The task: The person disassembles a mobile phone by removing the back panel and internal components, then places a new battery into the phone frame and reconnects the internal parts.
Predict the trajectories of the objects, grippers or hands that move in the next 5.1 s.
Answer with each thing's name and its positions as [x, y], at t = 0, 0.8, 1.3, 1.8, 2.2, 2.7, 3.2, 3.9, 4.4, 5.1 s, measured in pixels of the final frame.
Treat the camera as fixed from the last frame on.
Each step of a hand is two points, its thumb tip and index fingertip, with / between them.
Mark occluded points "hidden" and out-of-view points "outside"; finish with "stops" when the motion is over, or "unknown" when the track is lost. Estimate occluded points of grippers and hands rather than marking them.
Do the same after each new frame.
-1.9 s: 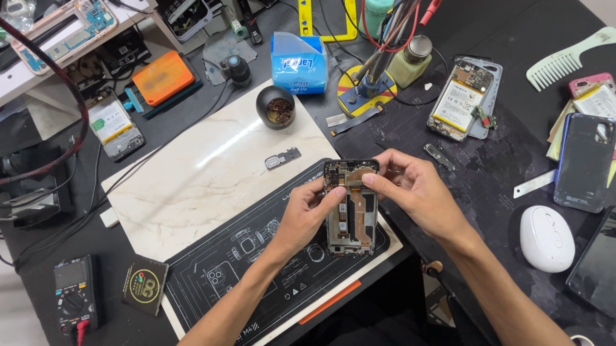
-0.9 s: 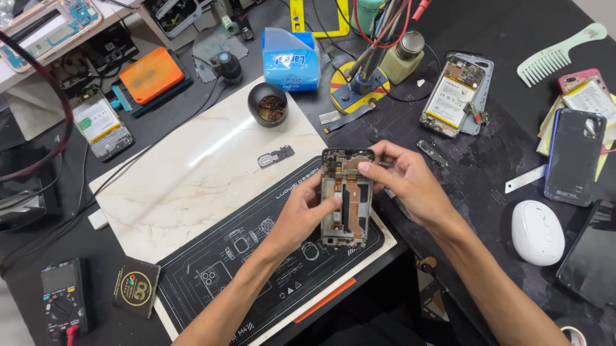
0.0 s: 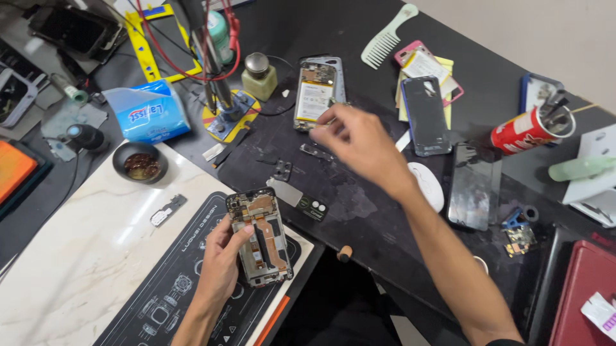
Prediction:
opened phone chassis with motherboard: [260, 237] [355, 185] [377, 161] [376, 166] [315, 198] [320, 203] [330, 210] [332, 210] [330, 214] [324, 204]
silver battery with yellow edges and green tab: [425, 67] [425, 67] [434, 64] [433, 66] [394, 143] [345, 206] [337, 216] [336, 219] [332, 222] [332, 209]
dark phone back panel: [426, 115] [406, 106] [394, 120] stops
left hand: [250, 228]/[256, 212] [347, 170]/[356, 155] [371, 146]/[378, 136] [370, 148]/[377, 138] [303, 183]/[309, 167] [308, 198]/[316, 180] [314, 205]/[326, 188] [319, 211]/[328, 195] [318, 209]/[327, 200] [298, 196]/[314, 194]
right hand: [318, 136]/[325, 126] [393, 137]/[406, 79] [428, 78]/[446, 48] [435, 60]/[439, 56] [404, 129]/[380, 131] [351, 205]/[344, 192] [346, 213]/[345, 191] [343, 220]/[348, 191] [341, 222]/[351, 194] [353, 211]/[351, 187]

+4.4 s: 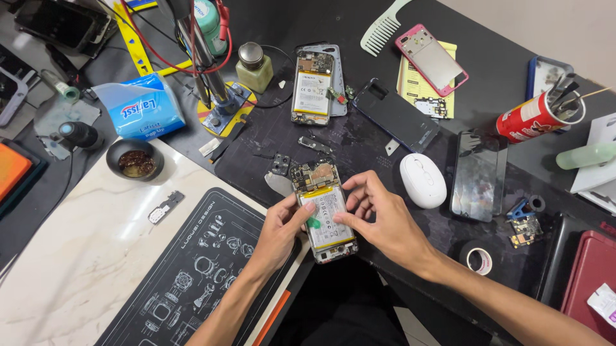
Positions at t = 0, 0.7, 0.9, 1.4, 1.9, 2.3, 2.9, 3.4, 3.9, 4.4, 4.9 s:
opened phone chassis with motherboard: [324, 211] [318, 201] [330, 230] [313, 249] [293, 241] [276, 235] [257, 233] [252, 233] stops
silver battery with yellow edges and green tab: [327, 219] [329, 205] [341, 228] [316, 238] [289, 234] [269, 230] [246, 228] [239, 229] stops
small green circuit board with red cap: [337, 96] [337, 96] [337, 96] [337, 96] [333, 87] [312, 112] [270, 163] [257, 179] [250, 184] [247, 182] [246, 180]
left hand: [312, 207]/[322, 196] [291, 194]/[307, 190] [274, 190]/[312, 201] [314, 226]/[311, 221] [289, 224]/[285, 215] [270, 219]/[270, 200] [249, 217]/[236, 190] [244, 218]/[235, 197] [244, 218]/[235, 197] stops
right hand: [335, 219]/[345, 190] [347, 208]/[346, 183] [352, 208]/[349, 178] [339, 138]/[341, 126] [329, 99]/[325, 79] [308, 117]/[309, 106] [265, 159]/[260, 153] [257, 184]/[250, 174] [251, 192]/[243, 178] stops

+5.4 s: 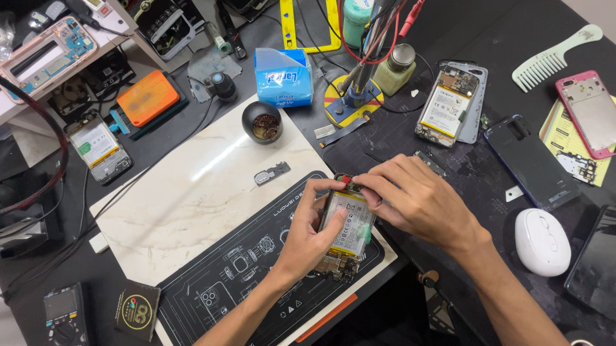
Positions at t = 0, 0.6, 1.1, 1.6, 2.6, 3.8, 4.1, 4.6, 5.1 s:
opened phone chassis with motherboard: [346, 231] [344, 231] [341, 237] [341, 238] [340, 237] [346, 243] [349, 244] [353, 242] [355, 246]
silver battery with yellow edges and green tab: [348, 225] [346, 225] [343, 231] [343, 234] [342, 232] [349, 240] [351, 241] [354, 240] [357, 243]
small green circuit board with red cap: [347, 182] [346, 183] [338, 189] [336, 192] [339, 191] [345, 200] stops
left hand: [345, 211]/[341, 186] [345, 212]/[343, 182] [334, 198]/[338, 195] [335, 198]/[335, 196] [333, 198]/[332, 197] [343, 207]/[341, 204] [340, 202]/[344, 207] [338, 202]/[354, 202] [341, 206]/[355, 210]
right hand: [365, 197]/[360, 180] [366, 202]/[358, 181] [358, 205]/[351, 186] [354, 207]/[348, 189] [357, 201]/[353, 185] [354, 204]/[339, 189] [356, 205]/[339, 192] [352, 201]/[338, 193] [355, 204]/[348, 200]

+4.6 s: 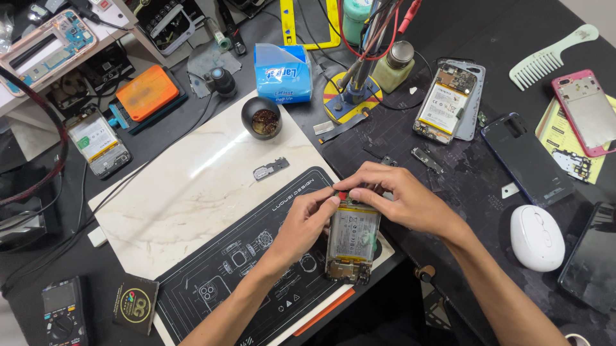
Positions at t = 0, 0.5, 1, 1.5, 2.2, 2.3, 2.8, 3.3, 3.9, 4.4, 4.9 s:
opened phone chassis with motherboard: [353, 237] [355, 241] [353, 243] [371, 287] [369, 289] [368, 289] [360, 272] [353, 258] [352, 259] [344, 252] [337, 248]
silver battery with yellow edges and green tab: [354, 235] [357, 238] [355, 239] [374, 283] [372, 286] [371, 285] [362, 264] [356, 255] [354, 256] [348, 248] [339, 243]
small green circuit board with red cap: [346, 197] [350, 198] [349, 198] [366, 225] [364, 228] [364, 227] [355, 211] [355, 207] [353, 211] [351, 200] [352, 202]
left hand: [338, 198]/[354, 197] [342, 201]/[355, 205] [343, 199]/[355, 208] [361, 237]/[368, 244] [359, 240]/[372, 241] [358, 241]/[370, 241] [352, 221]/[366, 222] [351, 217]/[363, 217] [349, 217]/[362, 217] [345, 207]/[359, 208] [340, 196]/[351, 208]
right hand: [352, 196]/[339, 188] [355, 199]/[349, 195] [349, 200]/[347, 197] [379, 222]/[361, 218] [377, 225]/[357, 221] [378, 227]/[357, 221] [369, 213]/[352, 205] [372, 212]/[352, 199] [369, 215]/[349, 200] [364, 206]/[348, 194] [359, 190]/[343, 194]

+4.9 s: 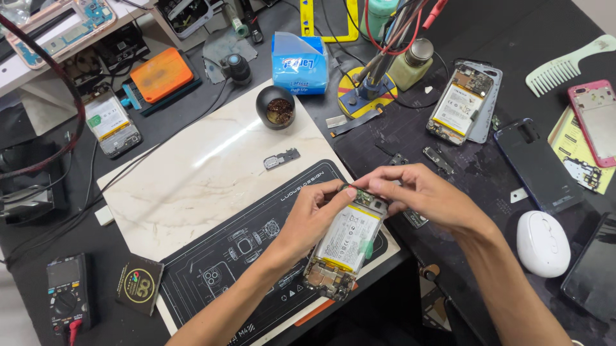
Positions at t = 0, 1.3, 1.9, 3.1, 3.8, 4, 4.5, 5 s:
opened phone chassis with motherboard: [346, 243] [387, 264] [389, 263] [396, 272] [370, 206] [364, 210] [361, 220] [370, 243]
silver battery with yellow edges and green tab: [348, 238] [391, 256] [392, 255] [399, 263] [375, 214] [367, 219] [361, 227] [369, 252]
dark phone back panel: [538, 166] [547, 165] [571, 162] [583, 161] stops
small green circuit board with red cap: [364, 199] [400, 213] [404, 213] [414, 221] [403, 248] [387, 257] [369, 267] [373, 290]
left hand: [353, 192]/[362, 205] [391, 208]/[400, 223] [395, 206]/[400, 225] [406, 213]/[411, 227] [344, 212]/[357, 184] [351, 211]/[361, 189] [354, 216]/[366, 196] [358, 223]/[375, 206]
right hand: [372, 187]/[355, 190] [528, 199]/[566, 166] [559, 191]/[597, 165] [431, 237]/[419, 237] [381, 252]/[377, 214] [363, 256]/[362, 215] [388, 219]/[384, 209] [380, 203]/[372, 205]

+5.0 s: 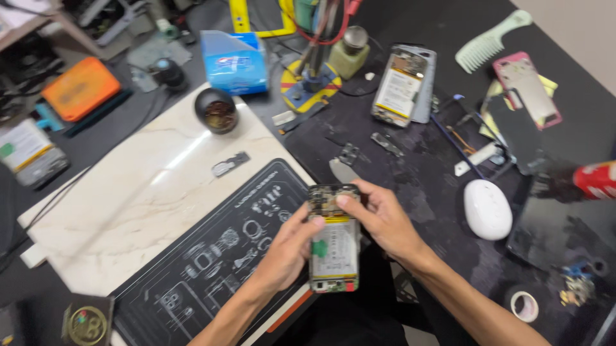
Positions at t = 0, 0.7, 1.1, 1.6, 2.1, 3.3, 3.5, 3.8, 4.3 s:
opened phone chassis with motherboard: [334, 238] [332, 250] [330, 252] [337, 254] [335, 232] [291, 195] [291, 192] [282, 186] [287, 184]
silver battery with yellow edges and green tab: [334, 248] [331, 260] [328, 263] [336, 266] [334, 242] [294, 202] [294, 199] [286, 192] [289, 193]
small green circuit board with red cap: [343, 285] [340, 298] [336, 298] [346, 300] [342, 281] [313, 239] [313, 237] [304, 231] [301, 231]
small black cover strip: [387, 145] [387, 145] [387, 145] [387, 145] [387, 145] [387, 145] [385, 143] [383, 145] [367, 164]
left hand: [320, 221]/[336, 200] [305, 209]/[329, 219] [311, 214]/[321, 233] [315, 228]/[332, 227] [321, 231]/[326, 193] [283, 195]/[280, 164] [283, 191]/[270, 165] [272, 185]/[268, 173] [284, 199]/[273, 160]
right hand: [339, 197]/[332, 201] [341, 212]/[337, 220] [341, 216]/[340, 223] [346, 218]/[342, 223] [346, 193]/[332, 190] [412, 161]/[419, 153] [392, 164]/[395, 150] [391, 162]/[394, 149] [382, 177]/[382, 159]

